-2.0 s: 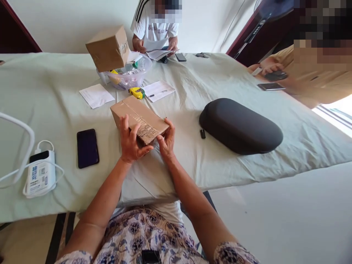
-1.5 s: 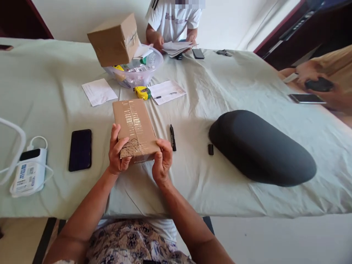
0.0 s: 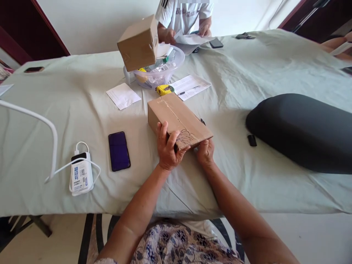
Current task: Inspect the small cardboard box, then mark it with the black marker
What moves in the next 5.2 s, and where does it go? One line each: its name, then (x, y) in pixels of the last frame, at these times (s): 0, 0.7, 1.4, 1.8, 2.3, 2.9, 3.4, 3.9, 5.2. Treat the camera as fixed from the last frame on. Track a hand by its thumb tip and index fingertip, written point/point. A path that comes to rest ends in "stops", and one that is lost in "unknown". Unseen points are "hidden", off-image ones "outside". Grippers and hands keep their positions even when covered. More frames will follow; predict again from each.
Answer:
small cardboard box with scribbles: (177, 122) (166, 123) (175, 129) (167, 127) (178, 122) (177, 124) (166, 123) (166, 122) (170, 135)
left hand: (188, 148)/(178, 132) (169, 148)/(159, 133) (156, 144)/(153, 135) (144, 140)/(146, 142) unknown
right hand: (204, 139)/(195, 129) (191, 141)/(182, 128) (192, 144)/(192, 130) (174, 152)/(183, 125) (193, 148)/(189, 128) (185, 144)/(189, 124) (175, 150)/(174, 132) (180, 148)/(182, 132) (199, 142)/(199, 130)

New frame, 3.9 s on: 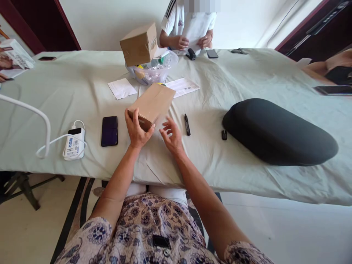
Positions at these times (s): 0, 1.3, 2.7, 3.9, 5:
small cardboard box with scribbles: (151, 106) (153, 117) (158, 111) (152, 114) (158, 113)
left hand: (156, 125)/(137, 109) (139, 118)/(122, 107) (157, 124)/(136, 112) (140, 118)/(136, 111) (152, 128)/(150, 119)
right hand: (161, 130)/(165, 118) (175, 124)/(178, 117) (164, 127)/(180, 115) (166, 128)/(165, 125) (182, 118)/(180, 116)

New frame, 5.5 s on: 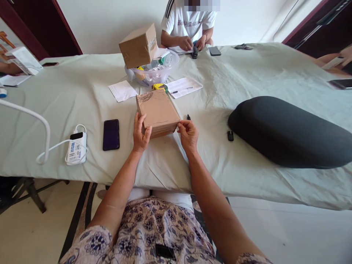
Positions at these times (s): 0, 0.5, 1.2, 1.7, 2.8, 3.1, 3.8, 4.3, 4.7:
small cardboard box with scribbles: (158, 114) (157, 111) (162, 111) (153, 108) (162, 108) (160, 110) (158, 113) (158, 119) (159, 117)
left hand: (150, 127)/(145, 115) (150, 132)/(140, 111) (159, 131)/(142, 120) (146, 125)/(137, 113) (151, 129)/(153, 120) (152, 128)/(154, 120) (151, 129)/(149, 122) (131, 119)/(131, 117) (133, 119)/(133, 120)
right hand: (178, 123)/(178, 124) (174, 132)/(172, 132) (163, 128)/(176, 126) (164, 131)/(164, 133) (182, 124)/(180, 119) (179, 123)/(177, 123) (174, 125)/(180, 111) (186, 124)/(184, 113) (184, 123)/(184, 111)

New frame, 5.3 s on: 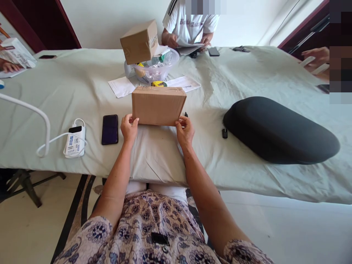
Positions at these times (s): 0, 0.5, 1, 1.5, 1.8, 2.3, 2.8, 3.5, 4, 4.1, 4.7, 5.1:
small cardboard box with scribbles: (158, 106) (160, 106) (160, 106) (153, 109) (159, 109) (162, 109) (158, 111) (162, 109) (150, 106) (154, 107) (172, 110) (165, 105)
left hand: (136, 119)/(133, 117) (150, 123)/(132, 109) (153, 123)/(132, 111) (130, 115)/(125, 110) (135, 120)/(132, 114) (144, 119)/(129, 107) (165, 119)/(140, 103) (135, 115)/(134, 110) (134, 113)/(137, 105) (144, 113)/(148, 106) (162, 123)/(169, 120) (156, 122)/(154, 122)
right hand: (176, 121)/(177, 119) (176, 120)/(180, 116) (165, 123)/(182, 112) (175, 119)/(174, 124) (190, 119)/(180, 129) (190, 119)/(190, 111) (177, 123)/(181, 112) (188, 120)/(188, 111) (177, 121)/(174, 119) (177, 121)/(174, 120) (193, 129)/(195, 112) (180, 125)/(184, 114)

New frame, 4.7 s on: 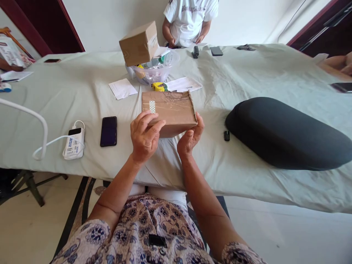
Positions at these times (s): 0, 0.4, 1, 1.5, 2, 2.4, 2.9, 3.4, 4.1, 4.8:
small cardboard box with scribbles: (168, 113) (161, 107) (155, 110) stops
black marker: (181, 124) (181, 124) (181, 124) (181, 124) (181, 124) (181, 124) (184, 122) (177, 121) (159, 134) (166, 131)
left hand: (157, 126)/(165, 122) (152, 125)/(150, 125) (141, 123)/(136, 115) (147, 123)/(136, 111) (146, 123)/(140, 115) (152, 123)/(140, 115) (150, 123)/(141, 115) (149, 121)/(143, 113) (147, 121)/(143, 112) (146, 121)/(139, 110)
right hand: (190, 132)/(193, 114) (177, 128)/(181, 117) (167, 125)/(169, 119) (164, 124)/(172, 113) (161, 122)/(168, 114) (162, 121)/(168, 114) (185, 127)/(183, 123) (173, 125)/(183, 116) (161, 129)/(162, 131) (171, 126)/(170, 125)

